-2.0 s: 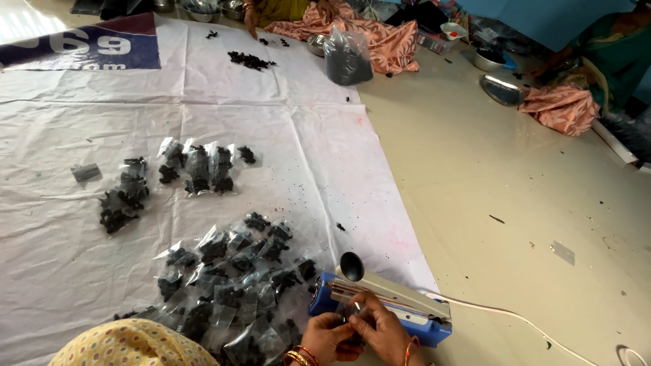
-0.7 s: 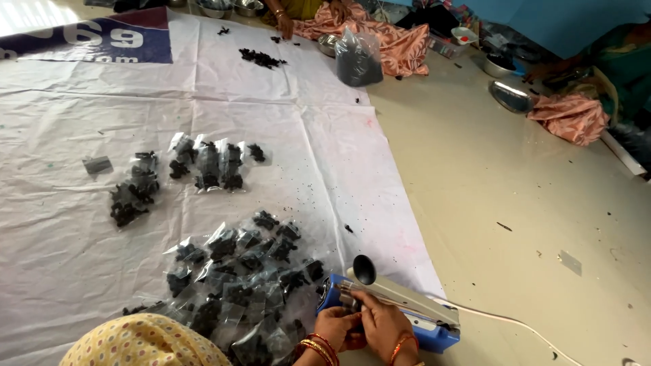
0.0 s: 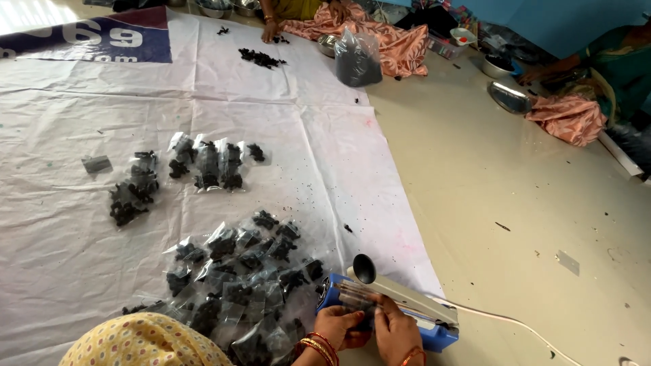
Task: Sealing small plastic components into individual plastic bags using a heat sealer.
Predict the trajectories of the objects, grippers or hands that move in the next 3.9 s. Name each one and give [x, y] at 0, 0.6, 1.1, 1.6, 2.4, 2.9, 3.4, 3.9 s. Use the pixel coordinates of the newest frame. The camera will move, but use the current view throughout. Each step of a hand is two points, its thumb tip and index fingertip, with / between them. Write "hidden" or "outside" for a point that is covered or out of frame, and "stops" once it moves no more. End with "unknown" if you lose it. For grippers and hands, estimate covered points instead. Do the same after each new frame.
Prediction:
blue heat sealer with lever: [399, 303] [399, 303] [399, 303] [399, 303] [399, 303] [377, 313] [402, 313] [402, 316]
small clear bag of black parts: [360, 309] [359, 307] [364, 309] [366, 308] [359, 309] [356, 306] [361, 322] [354, 324]
right hand: [379, 311]/[374, 297] [379, 314]/[375, 303] [388, 313]/[385, 306] [388, 318]/[382, 301] [390, 310]/[387, 298] [328, 225]/[340, 255] [313, 239]/[332, 263] [316, 237]/[329, 258]

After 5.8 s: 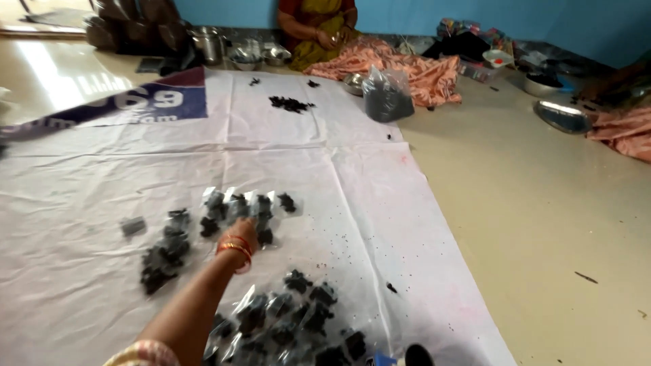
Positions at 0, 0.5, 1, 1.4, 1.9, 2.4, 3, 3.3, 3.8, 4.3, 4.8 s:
blue heat sealer with lever: [419, 358] [419, 358] [419, 358] [419, 358] [419, 358] [419, 358] [419, 358] outside outside outside outside
small clear bag of black parts: [263, 236] [305, 301] outside outside outside outside outside outside outside outside outside
left hand: [253, 238]/[257, 225] [274, 272]/[283, 269] outside outside outside outside outside outside outside outside outside

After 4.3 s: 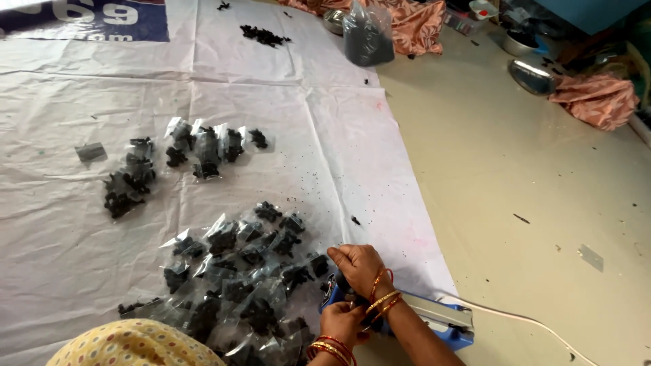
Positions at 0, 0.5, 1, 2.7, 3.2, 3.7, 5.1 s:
blue heat sealer with lever: [417, 313] [389, 305] [403, 294] stops
small clear bag of black parts: [364, 315] [363, 316] [334, 337] hidden hidden hidden hidden
small clear bag of black parts: [206, 170] [206, 170] [206, 170] [206, 170] [218, 166] [325, 263] [378, 316]
left hand: [362, 304]/[365, 309] [360, 308]/[357, 312] [331, 325]/[329, 323] [231, 202]/[222, 195] [221, 165]/[206, 164] [305, 264]/[294, 250] [370, 315]/[371, 314]
right hand: [328, 249]/[343, 262] [365, 234]/[366, 249] [346, 315]/[347, 316] unknown

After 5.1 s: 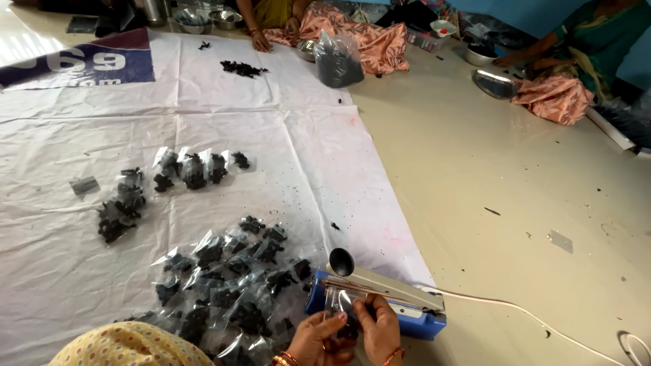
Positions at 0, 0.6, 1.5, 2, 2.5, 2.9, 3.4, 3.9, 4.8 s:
blue heat sealer with lever: [384, 295] [384, 295] [376, 304] [376, 306] [383, 314] [382, 319] [376, 315] [390, 289] [390, 289]
small clear bag of black parts: [344, 313] [345, 316] [348, 318] [350, 315] [351, 320] [348, 321] [348, 320] [347, 328] hidden
left hand: [339, 314]/[342, 314] [348, 318]/[344, 321] [351, 314]/[348, 322] [352, 310]/[351, 317] [354, 312]/[354, 318] [351, 311]/[352, 316] [344, 309]/[345, 313] [339, 325]/[341, 326] [250, 304]/[241, 297]
right hand: [357, 303]/[358, 305] [360, 239]/[358, 241] [318, 236]/[337, 258] [307, 244]/[327, 260] [297, 255]/[319, 268] [296, 256]/[314, 264] [299, 255]/[318, 263] [394, 296]/[388, 303] [306, 337]/[306, 334]

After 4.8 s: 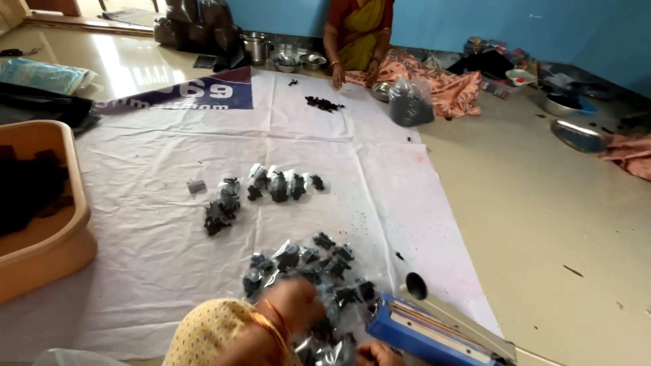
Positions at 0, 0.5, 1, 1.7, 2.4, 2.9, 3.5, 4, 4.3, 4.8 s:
small clear bag of black parts: [215, 224] [225, 212] [267, 239] [425, 338] [423, 339] [414, 342] [419, 342] [415, 339] [413, 338] [417, 329]
left hand: [319, 308]/[311, 300] [229, 217]/[216, 201] [274, 236]/[273, 236] [411, 338]/[413, 306] [412, 333]/[419, 335] [407, 331]/[411, 338] [412, 336]/[410, 339] [408, 329]/[408, 334] [403, 326]/[406, 330] [410, 331]/[410, 333]

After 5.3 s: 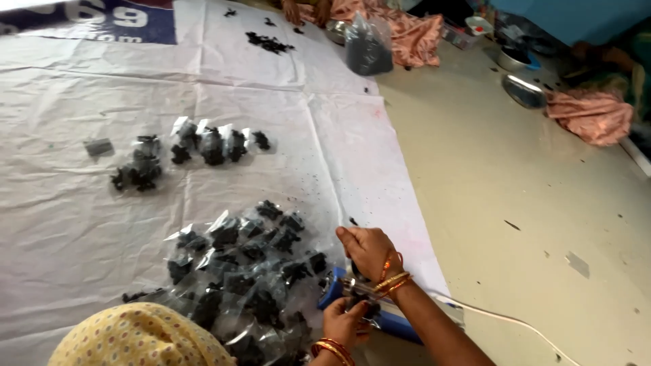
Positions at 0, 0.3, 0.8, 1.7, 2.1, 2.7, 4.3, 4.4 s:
blue heat sealer with lever: [387, 307] [386, 309] [388, 307] [407, 298] stops
small clear bag of black parts: [362, 307] [366, 311] [364, 314] [364, 335] [350, 351] [336, 347] hidden hidden
left hand: [364, 301]/[361, 301] [368, 300]/[367, 304] [365, 302]/[365, 303] [360, 326]/[358, 324] [345, 333]/[344, 330] [327, 314]/[333, 318] [255, 266]/[269, 257] [201, 207]/[191, 200]
right hand: [339, 227]/[349, 247] [332, 234]/[348, 256] [327, 238]/[343, 255] [410, 302]/[407, 303] [361, 332]/[362, 332] [362, 343]/[361, 343] unknown

